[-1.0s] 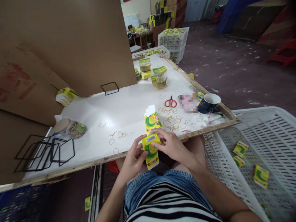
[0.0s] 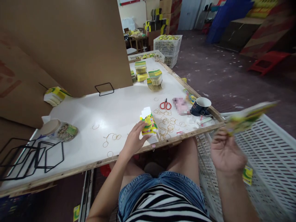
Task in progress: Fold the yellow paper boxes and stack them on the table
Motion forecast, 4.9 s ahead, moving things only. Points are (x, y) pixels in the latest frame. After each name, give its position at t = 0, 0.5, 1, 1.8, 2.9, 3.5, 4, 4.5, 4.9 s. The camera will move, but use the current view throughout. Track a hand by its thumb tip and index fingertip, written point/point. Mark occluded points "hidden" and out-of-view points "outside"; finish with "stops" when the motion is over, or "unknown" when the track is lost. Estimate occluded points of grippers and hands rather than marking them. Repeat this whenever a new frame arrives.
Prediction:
yellow paper box: (250, 117) (262, 184) stops
yellow paper box: (148, 124) (149, 124) (148, 125) (147, 142) (147, 144) (154, 157) (150, 150) (151, 153) (197, 130)
left hand: (150, 135)/(149, 125) (148, 137)/(148, 129) (145, 138)/(148, 133) (139, 148)/(133, 130) (146, 148)/(132, 134) (150, 160)/(142, 140) (147, 153)/(144, 138) (149, 155)/(145, 138) (152, 136)/(150, 122)
right hand: (230, 135)/(228, 130) (173, 136)/(172, 133) (167, 137)/(165, 137) (157, 142)/(156, 141) (153, 147)/(153, 143) (156, 143)/(155, 148) (151, 148)/(146, 136) (151, 145)/(145, 136) (202, 133)/(201, 128)

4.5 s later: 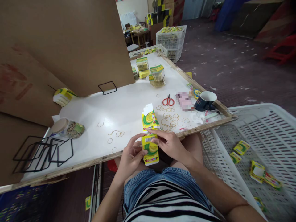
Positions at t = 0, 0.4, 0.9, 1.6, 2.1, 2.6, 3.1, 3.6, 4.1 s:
yellow paper box: (150, 149) (198, 126) (248, 184) stops
yellow paper box: hidden (149, 121) (149, 118) (149, 147) (146, 147) (141, 153) (144, 147) (149, 146) (151, 158)
left hand: (149, 151)/(145, 135) (152, 132)/(150, 118) (145, 131)/(152, 128) (142, 145)/(150, 142) (139, 144)/(144, 141) (136, 145)/(149, 144) (141, 140)/(143, 138) (145, 146)/(138, 132) (146, 157)/(145, 144)
right hand: (151, 141)/(145, 132) (204, 129)/(203, 124) (169, 131)/(163, 135) (151, 143)/(155, 139) (151, 142)/(150, 139) (149, 145)/(144, 137) (147, 146)/(146, 143) (153, 144)/(154, 132) (153, 148)/(152, 148)

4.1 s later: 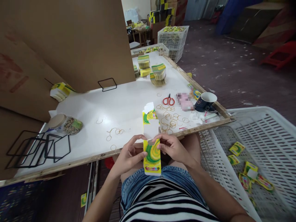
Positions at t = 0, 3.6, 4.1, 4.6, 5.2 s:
yellow paper box: hidden (152, 122) (151, 120) (152, 121) (148, 131)
left hand: (148, 154)/(146, 142) (154, 133)/(152, 123) (151, 129)/(152, 125) (156, 135)/(156, 127) (141, 131)/(148, 125)

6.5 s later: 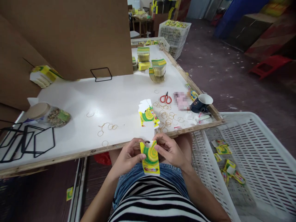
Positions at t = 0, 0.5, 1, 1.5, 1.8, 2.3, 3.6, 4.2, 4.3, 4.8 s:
yellow paper box: (150, 157) (152, 154) (154, 150) (159, 153) (257, 130) hidden hidden hidden hidden hidden
yellow paper box: hidden hidden hidden (150, 117) (150, 118) (162, 128) (151, 155) (151, 150) (151, 150) (164, 146)
left hand: (146, 156)/(145, 146) (150, 155)/(150, 141) (152, 151)/(154, 137) (157, 153)/(158, 138) (154, 135)/(154, 122) (154, 151)/(162, 146) (149, 155)/(146, 145) (148, 149)/(150, 137) (149, 150)/(150, 137) (156, 146)/(155, 131)
right hand: (154, 147)/(152, 143) (163, 138)/(156, 135) (157, 146)/(155, 138) (162, 143)/(159, 138) (229, 135)/(214, 132) (167, 134)/(167, 131) (154, 144)/(153, 147) (154, 145)/(152, 137) (153, 145)/(152, 138) (174, 138)/(175, 132)

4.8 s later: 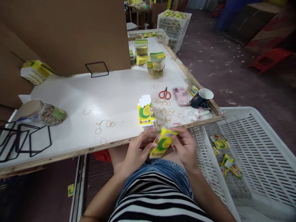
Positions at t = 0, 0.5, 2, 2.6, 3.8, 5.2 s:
yellow paper box: (146, 113) (147, 114) (146, 143) (150, 151) (155, 148) hidden
left hand: (154, 143)/(154, 127) (143, 127)/(149, 123) (143, 138)/(144, 134) (148, 152)/(145, 138) (154, 151)/(153, 133) (148, 130)/(151, 124)
right hand: (174, 135)/(174, 129) (170, 130)/(165, 132) (149, 142)/(150, 139) (155, 143)/(153, 136) (155, 140)/(155, 133) (149, 136)/(143, 129)

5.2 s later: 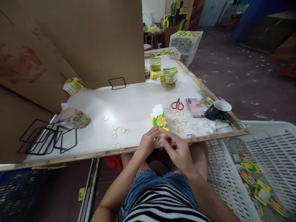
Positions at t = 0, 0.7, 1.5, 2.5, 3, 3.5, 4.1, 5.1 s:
yellow paper box: (160, 122) (162, 131) (159, 139) (163, 151) (163, 146) (198, 133) hidden hidden
yellow paper box: hidden hidden hidden (160, 119) (160, 119) (160, 119) (173, 130) (163, 141)
left hand: (161, 137)/(164, 131) (154, 132)/(154, 125) (156, 136)/(155, 130) (160, 150)/(157, 135) (161, 145)/(158, 134) (166, 138)/(164, 125) (164, 143)/(173, 140) (159, 139)/(154, 130)
right hand: (163, 142)/(157, 134) (170, 134)/(172, 130) (162, 140)/(163, 142) (171, 137)/(171, 137) (164, 141)/(162, 132) (208, 137)/(207, 132) (179, 133)/(175, 137) (167, 140)/(167, 143)

